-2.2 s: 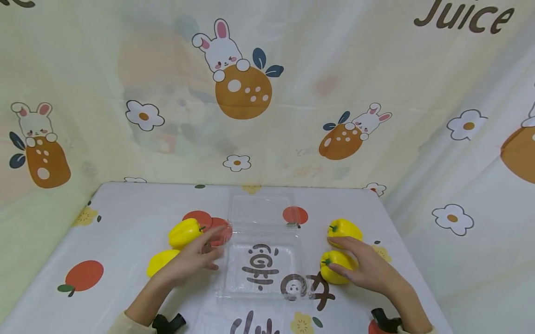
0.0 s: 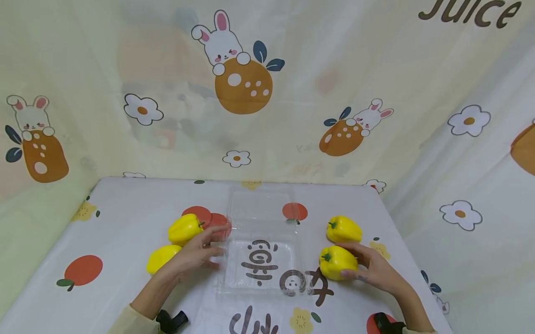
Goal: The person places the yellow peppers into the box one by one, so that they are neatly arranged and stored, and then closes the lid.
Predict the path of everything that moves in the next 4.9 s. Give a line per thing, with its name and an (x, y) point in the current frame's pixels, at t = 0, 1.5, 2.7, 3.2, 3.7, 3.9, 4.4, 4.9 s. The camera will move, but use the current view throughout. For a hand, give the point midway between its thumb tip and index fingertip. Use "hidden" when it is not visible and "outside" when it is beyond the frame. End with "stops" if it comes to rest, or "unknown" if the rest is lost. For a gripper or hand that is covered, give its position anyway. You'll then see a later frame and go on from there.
yellow bell pepper: (339, 263) (318, 256) (296, 263) (288, 268) (284, 272) stops
right hand: (343, 255) (323, 248) (300, 254) (291, 260) (285, 265) (284, 267) (284, 267) (291, 256)

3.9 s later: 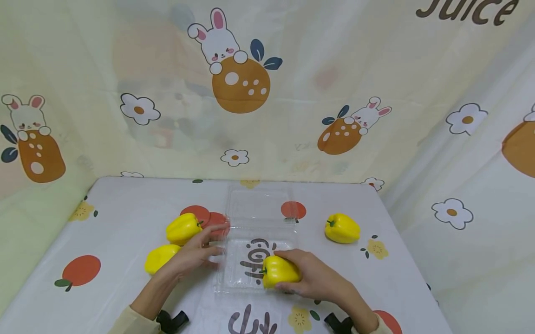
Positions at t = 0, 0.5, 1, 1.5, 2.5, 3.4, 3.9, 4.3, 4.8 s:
yellow bell pepper: (343, 229) (343, 229) (343, 229) (343, 229) (342, 228) (342, 228) (341, 228) (337, 227) (326, 227)
right hand: (282, 266) (282, 265) (290, 255) (334, 219) (347, 221) (347, 221) (346, 221) (341, 220) (329, 221)

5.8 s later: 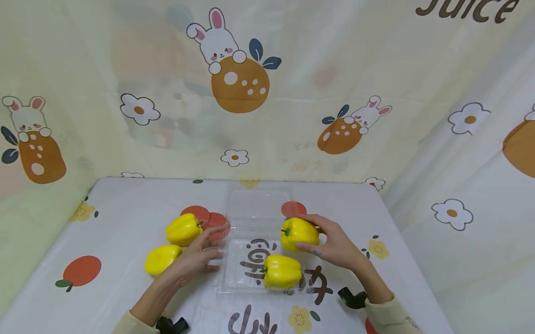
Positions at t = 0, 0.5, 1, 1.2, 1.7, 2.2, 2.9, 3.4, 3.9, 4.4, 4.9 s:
yellow bell pepper: (299, 235) (289, 237) (284, 239) stops
right hand: (304, 228) (294, 230) (287, 233) (286, 235) stops

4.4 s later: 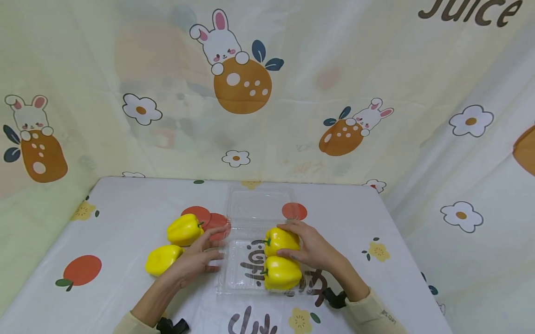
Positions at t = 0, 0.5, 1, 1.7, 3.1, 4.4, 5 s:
right hand: (285, 237) (285, 238) (285, 237) (285, 236) (305, 239) (306, 246) (306, 246)

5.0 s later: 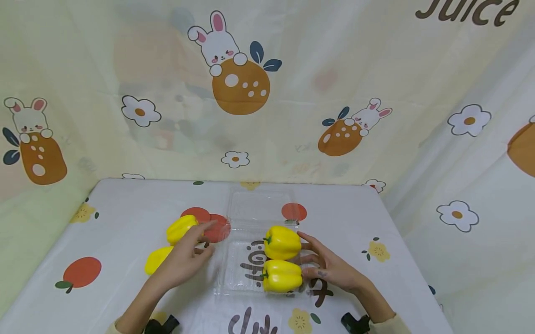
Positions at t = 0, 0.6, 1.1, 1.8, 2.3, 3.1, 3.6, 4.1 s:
yellow bell pepper: (160, 261) (160, 261) (160, 261) (168, 263) (168, 264) (175, 260) (190, 261) (208, 265)
left hand: (227, 233) (208, 243) (187, 248) (186, 257) (188, 259) (194, 253) (210, 252) (227, 256)

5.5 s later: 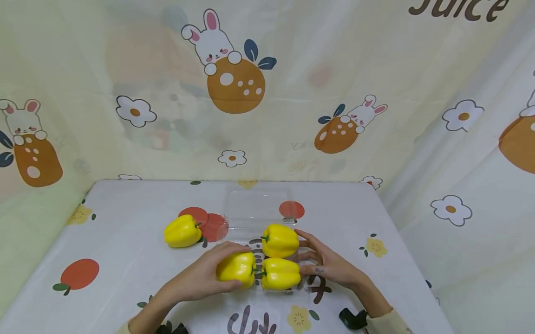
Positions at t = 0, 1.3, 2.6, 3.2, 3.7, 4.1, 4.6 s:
left hand: (258, 262) (262, 267) (243, 243) (209, 219) (201, 217) (200, 220) (200, 223)

